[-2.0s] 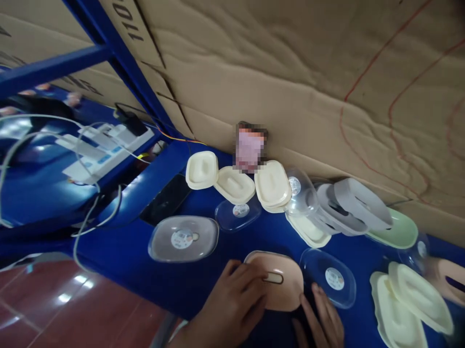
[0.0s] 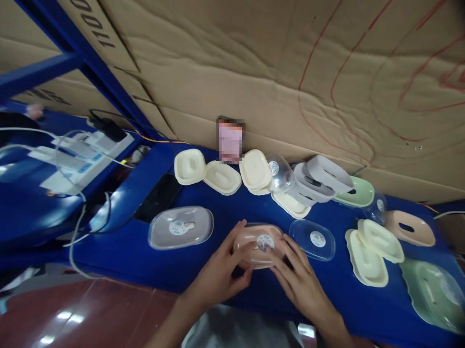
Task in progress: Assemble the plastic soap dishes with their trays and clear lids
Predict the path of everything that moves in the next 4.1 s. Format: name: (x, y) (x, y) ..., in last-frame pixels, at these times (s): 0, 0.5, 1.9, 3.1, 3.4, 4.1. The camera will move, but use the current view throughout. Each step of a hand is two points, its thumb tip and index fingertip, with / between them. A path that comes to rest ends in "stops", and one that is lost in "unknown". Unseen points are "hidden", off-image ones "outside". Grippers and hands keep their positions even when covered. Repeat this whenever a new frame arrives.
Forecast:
pink slotted soap tray: (259, 247) (255, 250) (271, 256) (249, 210) stops
clear lid with sticker: (260, 245) (256, 250) (272, 258) (250, 209) stops
cream soap dish base: (190, 166) (190, 166) (190, 166) (219, 273) (238, 272) (248, 275)
grey slotted soap tray: (330, 173) (330, 173) (330, 173) (287, 287) (303, 270) (250, 269)
left hand: (245, 264)/(256, 243) (246, 271)/(248, 253) (189, 211)/(194, 194) (241, 295)/(242, 300) (259, 298)/(265, 287) (234, 287)/(245, 270)
right hand: (277, 265)/(265, 248) (282, 271)/(262, 259) (283, 278)/(283, 253) (286, 312)/(276, 299) (297, 293)/(293, 275) (258, 300)/(246, 284)

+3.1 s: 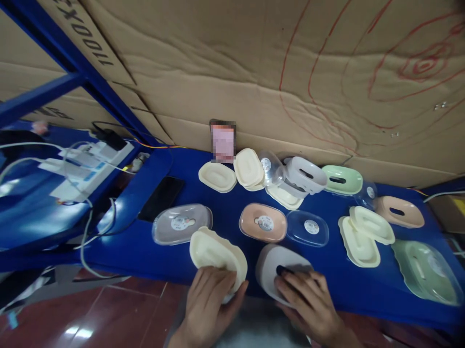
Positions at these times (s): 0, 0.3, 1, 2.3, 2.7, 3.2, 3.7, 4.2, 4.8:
cream soap dish base: (218, 259) (238, 262) (248, 267) hidden hidden hidden hidden hidden hidden
grey slotted soap tray: (283, 272) (298, 256) (249, 259) (263, 255) (301, 234) (317, 220) stops
clear lid with sticker: (307, 228) (307, 228) (307, 228) (264, 253) (302, 233) (319, 219) stops
cream soap dish base: (217, 177) (217, 177) (217, 177) (217, 177) (217, 177) (217, 180) (234, 241) (233, 237) (231, 238)
cream soap dish base: (248, 166) (248, 166) (248, 166) (248, 166) (248, 166) (246, 167) (276, 256) (281, 254) (297, 262)
green slotted soap tray: (341, 179) (341, 179) (341, 179) (341, 179) (341, 179) (341, 179) (341, 179) (341, 179) (363, 189)
left hand: (239, 278)/(240, 281) (259, 283)/(263, 274) (235, 276)/(244, 260) (248, 273)/(252, 246) (211, 218)/(224, 207) (206, 189)/(211, 188) (220, 268)/(238, 261) (223, 263)/(235, 257) (290, 283)/(295, 269)
right hand: (284, 295)/(274, 282) (294, 277)/(289, 260) (258, 286)/(245, 271) (278, 271)/(258, 268) (309, 258)/(300, 242) (258, 179)/(245, 176) (304, 288)/(285, 274) (377, 261)/(382, 244) (357, 209)/(360, 199)

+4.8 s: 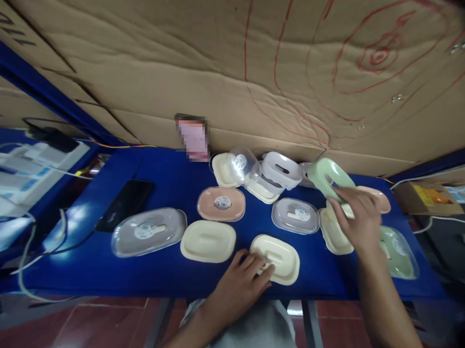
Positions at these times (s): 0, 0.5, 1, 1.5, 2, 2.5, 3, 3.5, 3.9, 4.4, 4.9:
cream soap dish base: (275, 258) (268, 254) (267, 249) (259, 247) (259, 247) hidden hidden hidden hidden hidden hidden
green slotted soap tray: (333, 182) (266, 249) (264, 240) (250, 257) (250, 257) (250, 257) (250, 257) (274, 257) (266, 256) stops
clear lid with sticker: (242, 164) (242, 164) (242, 164) (242, 164) (243, 167) (263, 247) (270, 238) (274, 255) (268, 252) stops
clear lid with sticker: hidden hidden hidden hidden hidden hidden (258, 234) (261, 215) stops
left hand: (269, 280)/(273, 265) (249, 272)/(259, 261) (252, 262)/(256, 250) (225, 261)/(236, 250) (229, 274)/(241, 260) (251, 270)/(259, 251) (251, 256)/(255, 231) (257, 276)/(264, 255) (250, 275)/(261, 261) (245, 273)/(257, 266) (248, 266)/(270, 257)
right hand: (330, 202)/(332, 191) (279, 275)/(266, 265) (269, 266)/(264, 255) (302, 229)/(288, 217) (240, 185)/(241, 168) (285, 273)/(275, 254) (288, 261)/(287, 245) (289, 288)/(286, 270) (282, 276)/(274, 262) (279, 274)/(270, 260) (281, 272)/(272, 261)

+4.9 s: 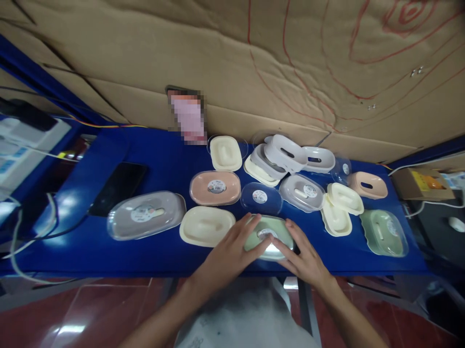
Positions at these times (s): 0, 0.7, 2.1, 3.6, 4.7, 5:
pink slotted soap tray: (215, 189) (207, 185) (190, 174) stops
clear lid with sticker: (216, 187) (208, 184) (190, 171) stops
cream soap dish base: (207, 226) (207, 226) (207, 226) (207, 226) (207, 226) (245, 234)
green slotted soap tray: (269, 238) (164, 157) (155, 151) (155, 151) hidden hidden
clear lid with sticker: (269, 236) (163, 153) (153, 146) (153, 146) hidden hidden
clear lid with sticker: (262, 199) (262, 199) (262, 199) (241, 248) (127, 159) (152, 146)
cream soap dish base: (226, 154) (226, 154) (254, 245) hidden hidden hidden
grey slotted soap tray: (286, 153) (286, 153) (290, 161) (241, 250) (132, 163) (155, 151)
left hand: (248, 248)/(271, 240) (165, 165)/(153, 147) (236, 262)/(247, 250) (228, 269)/(233, 244) (136, 189)/(95, 158) (151, 163)/(132, 134)
right hand: (281, 254)/(274, 243) (215, 206)/(210, 184) (292, 189)/(288, 175) (260, 262)/(242, 262) (231, 252)/(220, 232) (258, 246)/(252, 228)

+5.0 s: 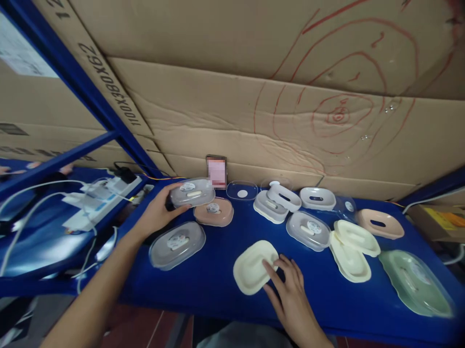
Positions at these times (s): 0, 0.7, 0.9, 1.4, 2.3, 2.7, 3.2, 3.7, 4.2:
cream soap dish base: (256, 267) (252, 259) (250, 254) (244, 252) (246, 257) hidden hidden hidden hidden
grey slotted soap tray: (271, 206) (268, 208) (263, 225) (245, 253) (246, 258) (253, 261) (250, 264) (251, 261) (233, 257)
clear lid with sticker: (242, 190) (242, 190) (242, 190) (242, 190) (241, 195) (253, 256) (251, 261) (251, 258) (233, 253)
left hand: (191, 201)/(182, 183) (238, 273)/(248, 259) (235, 264)/(240, 241) (232, 270)/(241, 256) (232, 275)/(238, 259) (237, 279)/(246, 256) (239, 283)/(243, 253) (238, 279)/(242, 248) (222, 270)/(219, 245)
right hand: (269, 283)/(262, 260) (270, 218)/(267, 209) (271, 246)/(262, 237) (253, 271)/(246, 266) (253, 201)/(250, 203) (273, 245)/(267, 235) (264, 286)/(245, 272) (259, 286)/(243, 270) (262, 281)/(258, 255)

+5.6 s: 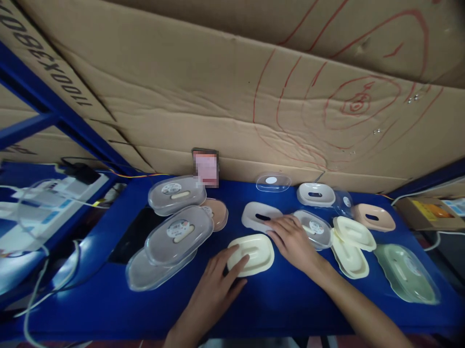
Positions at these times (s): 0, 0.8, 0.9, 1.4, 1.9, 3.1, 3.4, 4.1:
cream soap dish base: (251, 254) (251, 253) (251, 253) (255, 265) (255, 263) hidden hidden hidden
grey slotted soap tray: (262, 217) (251, 251) (250, 253) (256, 268) (255, 265) (252, 268) (251, 266) (170, 234)
clear lid with sticker: (273, 182) (273, 182) (273, 182) (274, 184) (262, 208) (252, 264) (251, 262) (167, 228)
left hand: (238, 276)/(249, 258) (239, 271)/(247, 254) (240, 273)/(248, 254) (244, 283)/(249, 265) (244, 284)/(249, 263) (238, 282)/(242, 251) (243, 287)/(243, 250) (174, 255)/(140, 228)
right hand: (270, 233)/(262, 225) (261, 277)/(251, 267) (260, 280)/(251, 265) (277, 198)/(273, 180) (261, 225)/(252, 212) (253, 291)/(239, 266) (250, 300)/(238, 265) (277, 277)/(271, 256)

